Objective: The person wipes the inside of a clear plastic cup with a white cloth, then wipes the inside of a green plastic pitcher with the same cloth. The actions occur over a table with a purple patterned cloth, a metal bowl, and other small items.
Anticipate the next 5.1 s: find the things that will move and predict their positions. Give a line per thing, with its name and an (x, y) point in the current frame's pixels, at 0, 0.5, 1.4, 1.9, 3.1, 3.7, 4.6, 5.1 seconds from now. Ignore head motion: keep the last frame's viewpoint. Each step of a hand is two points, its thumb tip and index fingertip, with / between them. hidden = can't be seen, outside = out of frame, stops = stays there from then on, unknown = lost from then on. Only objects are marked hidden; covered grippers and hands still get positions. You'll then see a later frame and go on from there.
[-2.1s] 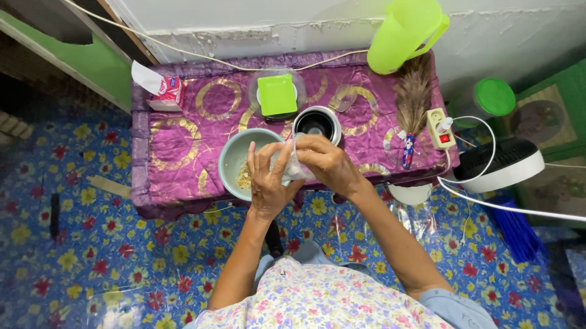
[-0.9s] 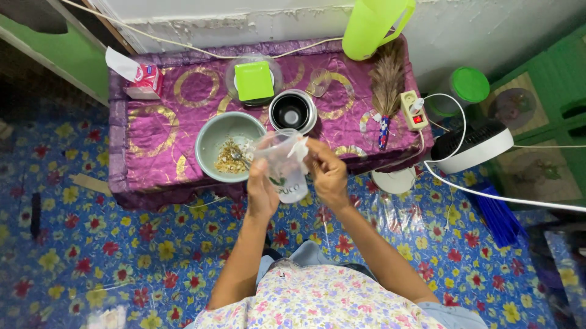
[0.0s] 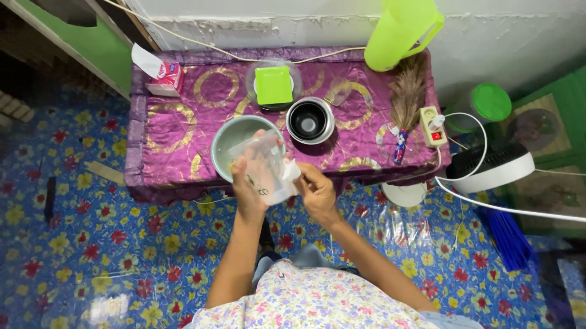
clear plastic cup: (267, 169) (241, 140) (201, 119) (199, 117) (241, 75) (227, 78) (195, 118) (196, 115)
crumpled white wiping cloth: (290, 171) (244, 146) (203, 136) (205, 132) (251, 80) (238, 92) (196, 127) (200, 139)
left hand: (241, 158)/(261, 132) (243, 127)/(234, 111) (179, 115)/(182, 104) (192, 108)/(198, 99) (237, 59)/(232, 51) (225, 67)/(227, 60) (191, 106)/(189, 101) (173, 103)/(190, 97)
right hand: (290, 176)/(286, 168) (254, 148)/(243, 136) (217, 136)/(206, 124) (220, 130)/(208, 119) (259, 84)/(257, 74) (246, 99)/(240, 85) (209, 128)/(196, 119) (211, 142)/(199, 137)

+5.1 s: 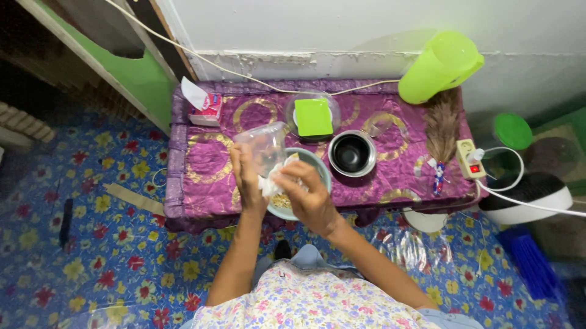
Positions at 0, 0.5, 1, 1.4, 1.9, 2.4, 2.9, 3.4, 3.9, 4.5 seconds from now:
clear plastic cup: (265, 155) (311, 177) (359, 215) (370, 214) (345, 196) (312, 163) (320, 159) (344, 184) (372, 210) (378, 223)
crumpled white wiping cloth: (273, 181) (333, 184) (360, 220) (386, 220) (357, 208) (331, 179) (329, 166) (346, 170) (370, 205) (385, 196)
left hand: (246, 145)/(257, 137) (285, 164)/(297, 156) (367, 212)/(332, 179) (389, 228)/(335, 191) (350, 200)/(327, 166) (329, 170)/(295, 133) (333, 176)/(316, 137) (354, 198)/(349, 165) (379, 221)/(372, 191) (381, 232)/(365, 187)
right hand: (282, 184)/(272, 179) (339, 193)/(340, 183) (361, 224)/(357, 220) (396, 223)/(394, 218) (363, 214)/(360, 212) (337, 183)/(335, 179) (348, 158)/(337, 158) (349, 170)/(344, 165) (377, 200)/(367, 205) (381, 205)/(379, 197)

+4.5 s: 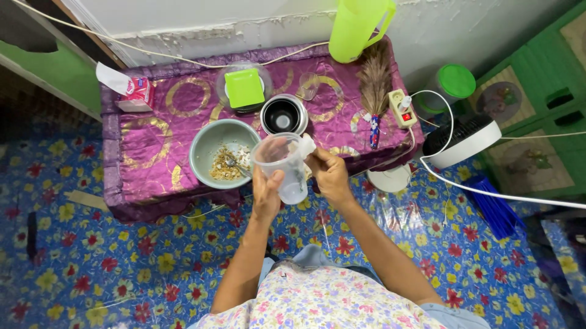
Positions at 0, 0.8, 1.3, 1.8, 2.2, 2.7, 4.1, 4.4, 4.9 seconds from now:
clear plastic cup: (284, 166) (222, 142) (202, 128) (196, 118) (198, 108) (218, 83) (182, 119) (193, 130) (199, 127)
crumpled white wiping cloth: (305, 147) (234, 145) (210, 140) (202, 126) (198, 128) (223, 97) (217, 118) (219, 107) (226, 119)
left hand: (281, 172)/(272, 135) (208, 130)/(204, 116) (181, 128)/(185, 117) (172, 116)/(186, 108) (182, 92)/(184, 76) (193, 73)/(190, 64) (142, 114)/(169, 90) (164, 124)/(183, 104) (178, 126)/(176, 105)
right hand: (303, 156)/(299, 148) (243, 154)/(228, 149) (223, 143)/(214, 137) (214, 130)/(200, 123) (208, 125)/(192, 122) (233, 103)/(219, 100) (217, 129)/(211, 122) (216, 117)/(213, 109) (226, 127)/(221, 123)

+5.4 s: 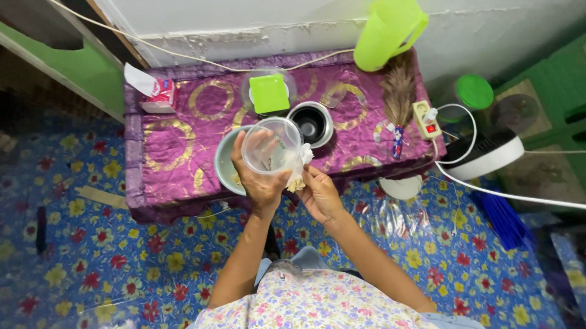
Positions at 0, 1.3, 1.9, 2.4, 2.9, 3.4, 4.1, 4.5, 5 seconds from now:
clear plastic cup: (273, 151) (320, 177) (281, 141) (246, 137) (273, 126) (333, 103) (353, 121) (362, 114) (362, 114)
crumpled white wiping cloth: (300, 166) (327, 172) (285, 152) (276, 130) (291, 148) (346, 137) (361, 146) (363, 151) (376, 144)
lime green plastic pitcher: (388, 33) (388, 33) (388, 33) (388, 33) (388, 33) (388, 33) (388, 33) (388, 33) (379, 24)
left hand: (294, 171)/(237, 132) (325, 196)/(301, 153) (294, 165)/(276, 128) (261, 154)/(227, 117) (277, 148)/(252, 108) (336, 122)/(312, 88) (342, 140)/(347, 122) (351, 123)/(350, 104) (366, 53)/(362, 33)
right hand: (300, 171)/(297, 167) (342, 169)/(325, 164) (292, 153)/(284, 147) (286, 132)/(283, 125) (289, 152)/(287, 140) (346, 143)/(348, 132) (362, 148)/(362, 142) (364, 154)/(364, 148) (376, 146)/(377, 144)

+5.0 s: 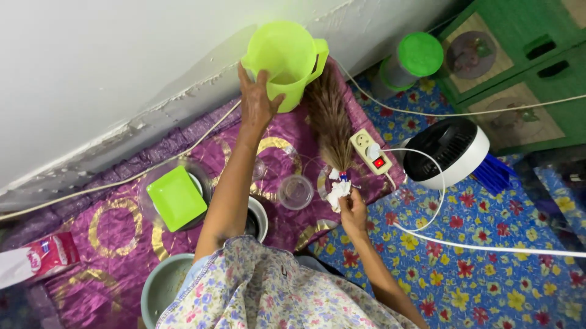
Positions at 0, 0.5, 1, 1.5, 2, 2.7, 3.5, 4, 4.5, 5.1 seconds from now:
crumpled white wiping cloth: (339, 194) (358, 168) (327, 187) (282, 215) (212, 259) outside outside outside outside (170, 293)
lime green plastic pitcher: (282, 66) (263, 109) (247, 255) (174, 311) outside outside outside outside outside outside
left hand: (284, 95)/(268, 75) (247, 151)/(224, 136) (186, 295)/(175, 249) outside outside outside outside outside outside outside
right hand: (340, 197)/(339, 193) (363, 171)/(365, 161) (286, 205)/(283, 187) (243, 235)/(246, 212) (214, 268)/(203, 267) outside outside outside outside (201, 248)/(186, 245)

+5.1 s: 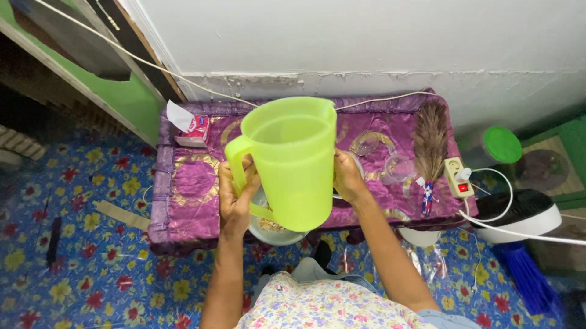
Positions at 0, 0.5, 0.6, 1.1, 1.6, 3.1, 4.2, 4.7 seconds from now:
crumpled white wiping cloth: (300, 166) (317, 160) (316, 157) (322, 136) (290, 147) (327, 173) (406, 228) (355, 190)
lime green plastic pitcher: (292, 163) (323, 181) (328, 189) (285, 161) (275, 169) (289, 201) (354, 265) (341, 270)
left hand: (259, 177)/(247, 162) (274, 174)/(274, 166) (279, 184)/(283, 171) (255, 172)/(243, 162) (246, 191)/(236, 183) (256, 221)/(241, 223) (316, 270)/(301, 271) (296, 256)/(291, 248)
right hand: (329, 151)/(318, 145) (339, 143)/(332, 133) (338, 143)/(331, 133) (325, 141)/(323, 125) (301, 150)/(288, 131) (333, 181)/(328, 160) (401, 229)/(398, 209) (360, 216)/(356, 209)

